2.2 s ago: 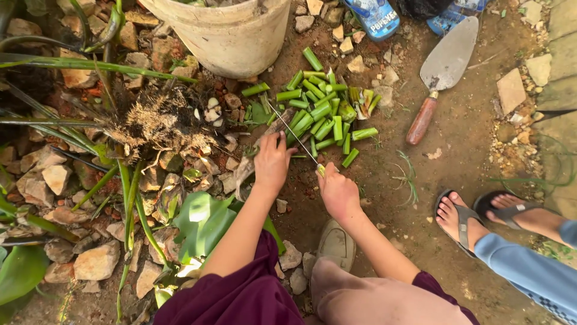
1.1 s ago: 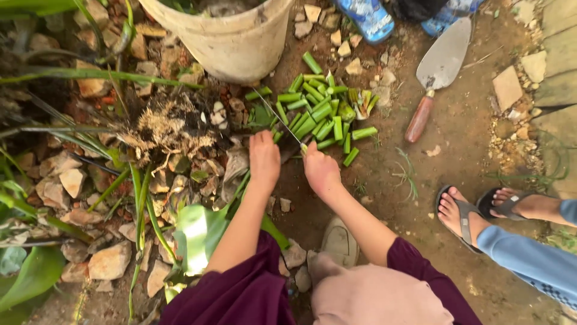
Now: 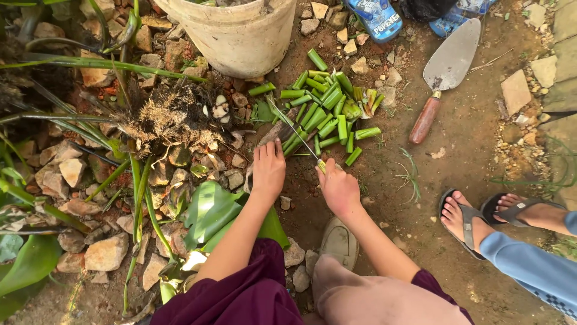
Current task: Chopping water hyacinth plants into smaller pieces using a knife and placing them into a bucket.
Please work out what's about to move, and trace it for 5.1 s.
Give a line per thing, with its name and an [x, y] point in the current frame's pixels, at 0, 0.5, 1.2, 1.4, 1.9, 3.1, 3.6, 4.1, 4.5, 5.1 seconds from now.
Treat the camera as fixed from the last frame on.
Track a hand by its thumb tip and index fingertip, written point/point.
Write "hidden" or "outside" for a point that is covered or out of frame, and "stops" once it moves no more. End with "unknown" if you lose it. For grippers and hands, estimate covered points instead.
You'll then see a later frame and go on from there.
knife with yellow-green handle: [305, 144] [303, 151] [287, 135] [288, 133] [340, 120] [327, 142] [311, 158] [303, 156] [295, 142] [312, 153]
bunch of water hyacinth stalks with broad green leaves: [224, 212] [226, 204] [229, 200] [229, 206] [243, 188] [249, 187] [247, 185] [244, 178] [242, 180] [273, 163]
withered brown leaf: [250, 173] [251, 169] [254, 161] [250, 168] hidden [304, 39] stops
left hand: [275, 159]/[275, 138] [284, 147]/[278, 131] [282, 150]/[281, 138] [283, 151]/[278, 140] [307, 149]/[286, 101] [282, 156]/[273, 142] [281, 145]/[280, 146] [280, 153]/[281, 153] [282, 148]/[282, 145] [275, 109]/[269, 94]
right hand: [317, 168]/[330, 171] [317, 177]/[329, 178] [312, 163]/[314, 160] [305, 157]/[315, 156] [345, 151]/[356, 156] [335, 164]/[346, 168] [323, 181]/[336, 178] [323, 182]/[328, 182] [312, 166]/[320, 164] [324, 168]/[336, 157]

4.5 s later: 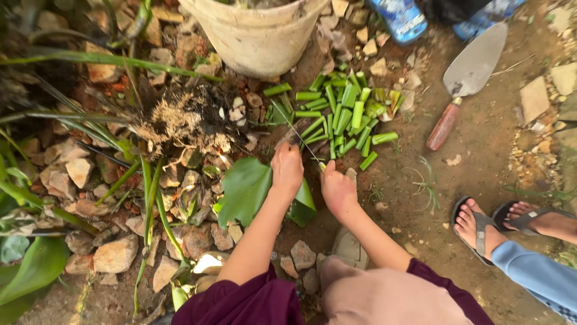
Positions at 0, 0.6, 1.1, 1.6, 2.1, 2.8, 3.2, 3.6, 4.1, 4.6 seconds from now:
knife with yellow-green handle: [307, 148] [328, 162] [346, 197] [346, 197] [335, 178] [389, 288] stops
bunch of water hyacinth stalks with broad green leaves: [258, 188] [306, 180] [348, 210] [345, 149] [293, 130] [425, 131] [390, 149] [397, 136] [401, 132] [347, 116]
left hand: [295, 155]/[296, 152] [304, 123]/[298, 108] [314, 132]/[314, 111] [273, 107]/[271, 95] [245, 138]/[247, 137] [341, 165]/[334, 155] [374, 205]/[368, 174] [367, 165]/[366, 158] [370, 165]/[363, 170] [349, 153]/[320, 130]
right hand: [324, 172]/[332, 170] [340, 177]/[351, 165] [404, 304]/[387, 257] [365, 223]/[373, 200] [336, 190]/[346, 173] [397, 144]/[396, 123] [370, 169]/[362, 154] [396, 173]/[396, 138] [443, 148]/[442, 138] [389, 174]/[386, 168]

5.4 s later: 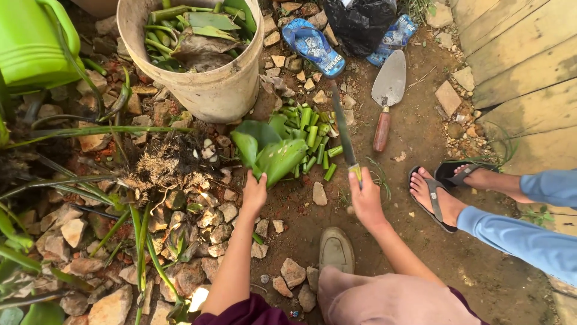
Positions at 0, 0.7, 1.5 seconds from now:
knife with yellow-green handle: [349, 152] [297, 168] [289, 166]
left hand: [263, 172]/[247, 166] [259, 177]/[247, 162] [270, 185]/[256, 174]
right hand: [349, 176]/[350, 177] [320, 193]/[328, 190] [314, 191]/[322, 188]

